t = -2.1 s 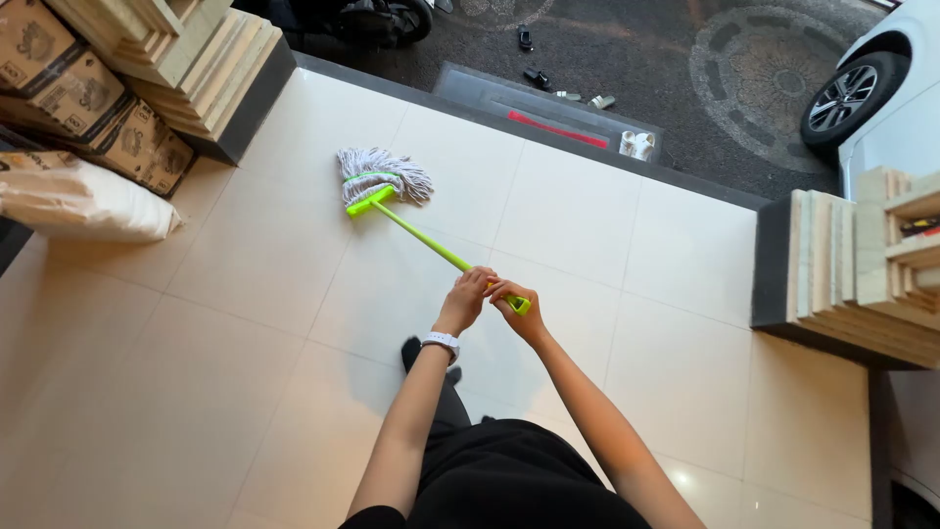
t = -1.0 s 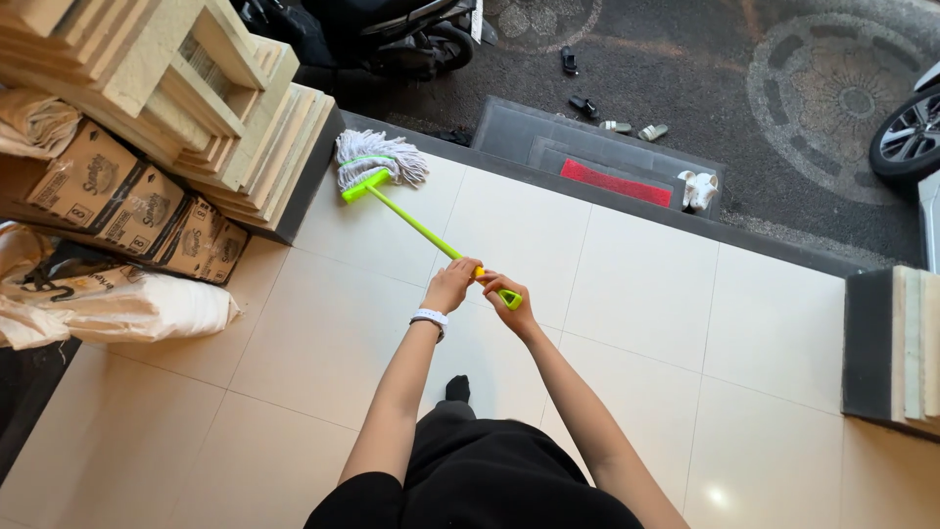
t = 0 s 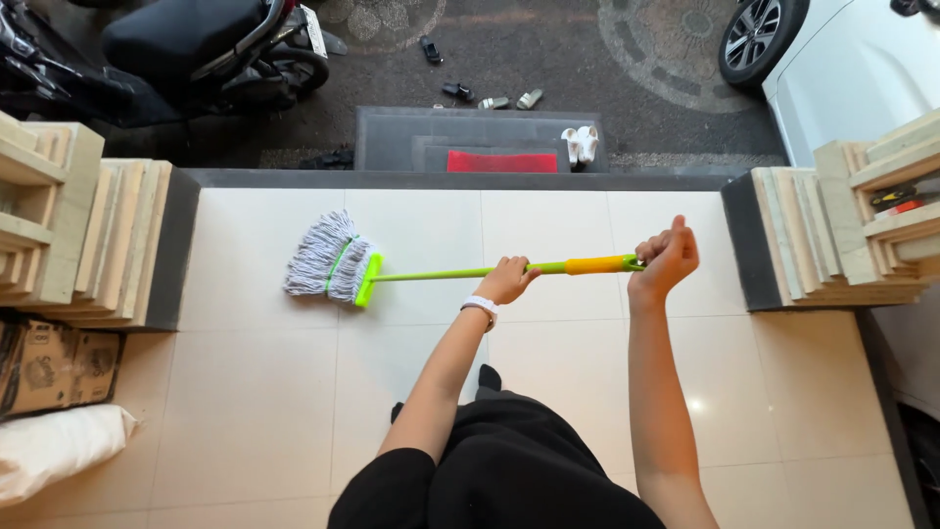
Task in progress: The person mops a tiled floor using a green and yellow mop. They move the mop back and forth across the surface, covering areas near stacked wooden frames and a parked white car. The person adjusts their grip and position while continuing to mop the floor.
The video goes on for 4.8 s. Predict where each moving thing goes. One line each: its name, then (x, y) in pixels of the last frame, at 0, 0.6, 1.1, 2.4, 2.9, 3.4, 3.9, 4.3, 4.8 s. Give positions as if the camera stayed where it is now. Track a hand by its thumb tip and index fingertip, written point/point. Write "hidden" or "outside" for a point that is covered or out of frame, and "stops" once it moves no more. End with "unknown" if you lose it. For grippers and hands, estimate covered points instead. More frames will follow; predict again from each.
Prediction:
green and yellow string mop: (448, 273) (360, 306) (265, 339) (404, 347) (308, 347) (326, 342) (424, 355) (405, 349) (296, 337)
left hand: (543, 269)/(528, 271) (440, 298)/(429, 287) (352, 343)/(344, 327) (502, 372)/(509, 356) (391, 373)/(392, 364) (416, 372)/(422, 355) (523, 376)/(518, 359) (498, 365)/(494, 353) (374, 336)/(371, 327)
right hand: (684, 215)/(670, 250) (522, 245)/(522, 272) (398, 311)/(394, 343) (642, 366)/(616, 400) (471, 364)/(453, 397) (510, 357)/(500, 391) (628, 366)/(620, 400) (610, 344)/(606, 375) (404, 328)/(409, 344)

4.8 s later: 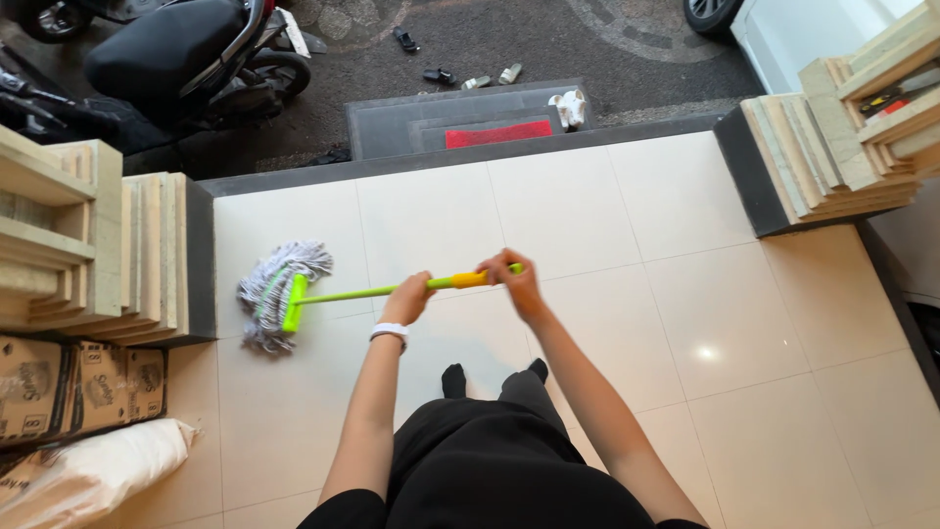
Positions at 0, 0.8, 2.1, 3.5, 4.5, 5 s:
green and yellow string mop: (374, 292) (467, 298) (486, 355) (756, 245) (597, 243) (790, 251)
left hand: (437, 290)/(432, 283) (527, 305)/(531, 292) (545, 334)/(529, 330) (851, 258)/(814, 257) (626, 264)/(626, 258) (844, 281)/(842, 267)
right hand: (486, 258)/(493, 272) (613, 288)/(630, 299) (614, 293)/(616, 306) outside (755, 221)/(755, 242) outside

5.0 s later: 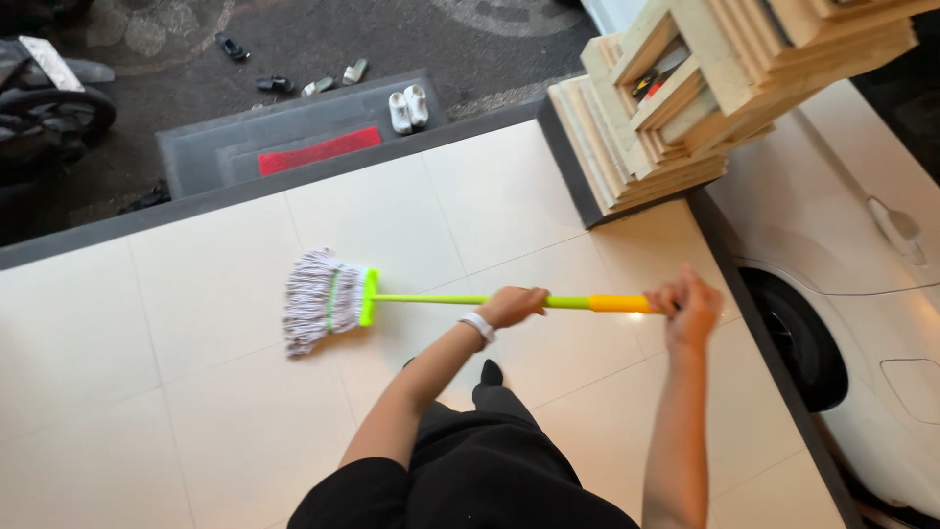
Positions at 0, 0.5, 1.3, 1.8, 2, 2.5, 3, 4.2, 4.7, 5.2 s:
green and yellow string mop: (463, 300) (531, 307) (411, 316) (563, 300) (573, 298) (489, 289) (353, 268) (542, 302) (422, 254) (477, 260)
left hand: (545, 314)/(542, 299) (611, 323)/(610, 306) (469, 319)/(472, 308) (632, 310)/(633, 296) (641, 308)/(640, 300) (568, 302)/(571, 291) (414, 283)/(420, 275) (598, 343)/(605, 335) (472, 285)/(483, 272) (520, 301)/(524, 293)
right hand: (691, 266)/(678, 302) (779, 281)/(767, 318) (572, 286)/(564, 317) (816, 259)/(799, 304) (854, 270)/(833, 305) (730, 262)/(710, 293) (504, 241)/(506, 270) (828, 366)/(781, 387) (597, 264)/(579, 288) (664, 294)/(644, 327)

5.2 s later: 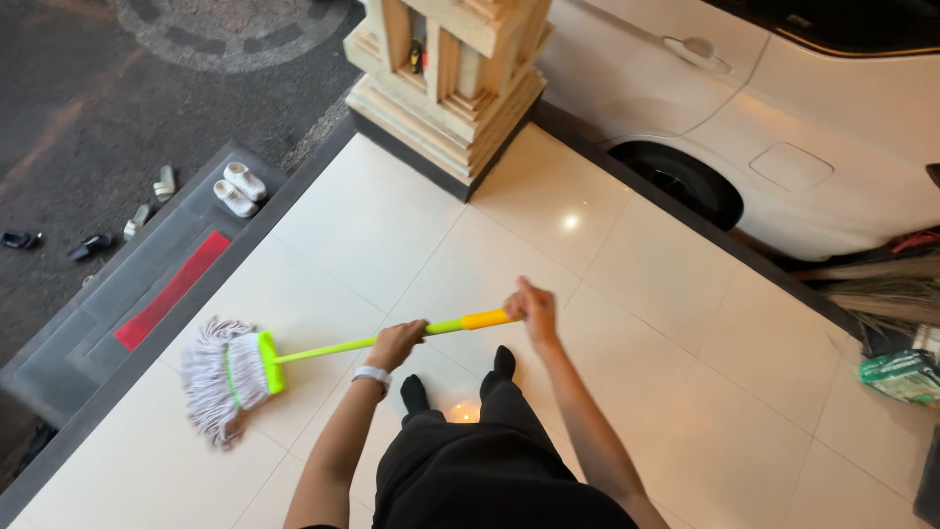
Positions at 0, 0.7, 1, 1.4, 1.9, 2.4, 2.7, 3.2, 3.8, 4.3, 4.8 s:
green and yellow string mop: (350, 345) (563, 287) (513, 291) (411, 313) (479, 281) (528, 267) (486, 264) (396, 251) (545, 217) (552, 237) (474, 214)
left hand: (425, 340)/(423, 330) (625, 293)/(625, 277) (572, 292)/(577, 273) (460, 310)/(461, 297) (523, 281)/(524, 269) (577, 272)/(579, 260) (540, 271)/(546, 256) (447, 261)/(447, 248) (584, 233)/(604, 242) (627, 249)/(634, 260) (548, 227)/(554, 237)
right hand: (523, 275)/(524, 315) (840, 223)/(803, 262) (736, 214)/(719, 250) (560, 252)/(563, 284) (663, 215)/(652, 261) (755, 199)/(732, 242) (690, 204)/(679, 238) (551, 187)/(552, 221) (782, 165)/(755, 213) (813, 249)/(769, 267) (671, 225)/(650, 247)

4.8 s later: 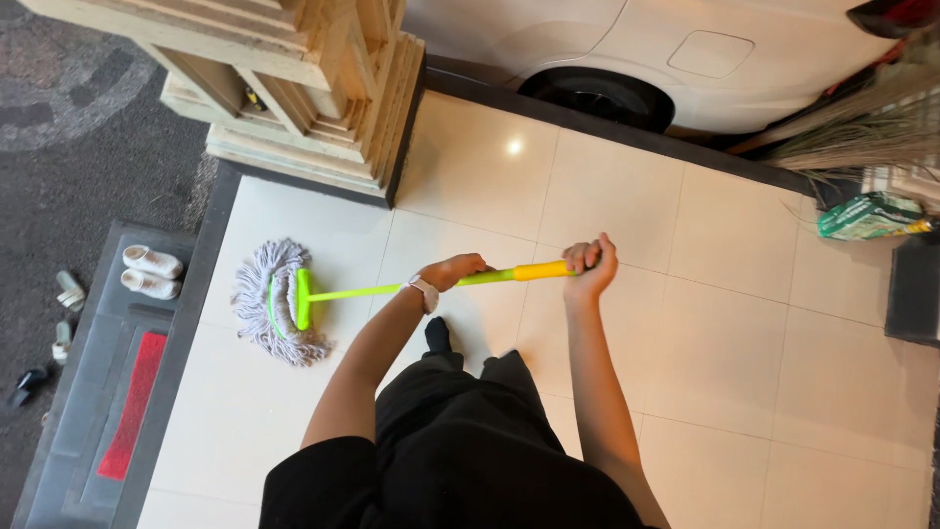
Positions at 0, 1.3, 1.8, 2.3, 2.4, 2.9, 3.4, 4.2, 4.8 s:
green and yellow string mop: (397, 288) (626, 365) (526, 334) (504, 327) (531, 325) (702, 352) (643, 331) (545, 278) (721, 276)
left hand: (482, 264)/(491, 268) (726, 400)/(721, 383) (582, 346)/(589, 334) (557, 336)/(557, 324) (586, 333)/(585, 322) (781, 385)/(770, 372) (713, 358)/(708, 350) (602, 288)/(595, 278) (801, 299)/(792, 286)
right hand: (607, 235)/(593, 265) (886, 407)/(868, 429) (695, 347)/(686, 358) (661, 338)/(656, 340) (699, 332)/(695, 336) outside (895, 374)/(881, 377) (724, 260)/(723, 270) outside

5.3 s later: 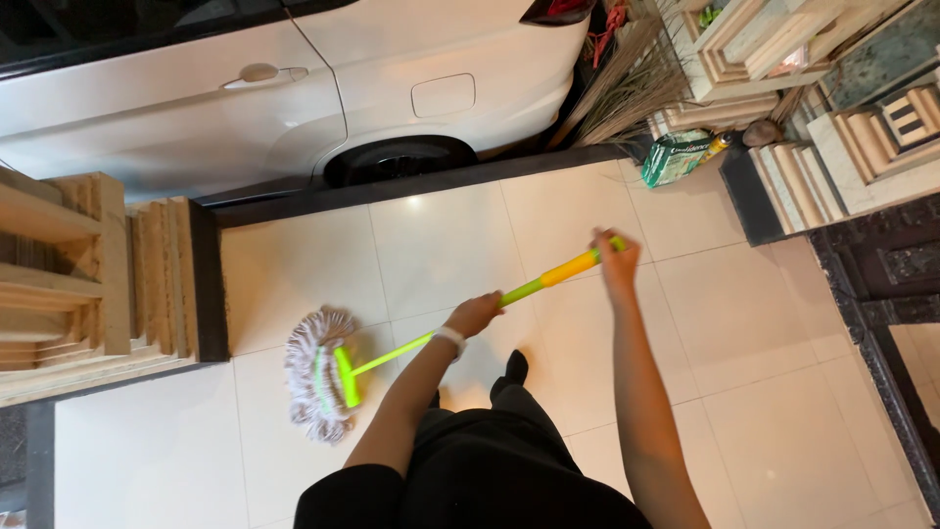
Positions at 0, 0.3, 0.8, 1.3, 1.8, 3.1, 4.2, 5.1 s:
green and yellow string mop: (433, 335) (391, 356) (440, 338) (542, 302) (463, 377) (463, 498) outside (566, 515)
left hand: (505, 316)/(500, 300) (462, 337)/(454, 323) (516, 315)/(508, 303) (615, 278)/(600, 272) (521, 331)/(512, 325) (529, 441)/(521, 427) outside (606, 461)/(605, 452)
right hand: (595, 229)/(595, 242) (523, 284)/(525, 288) (597, 254)/(599, 259) (756, 180)/(733, 205) (618, 235)/(606, 254) (637, 389)/(629, 398) (561, 517)/(556, 514) (774, 466)/(776, 487)

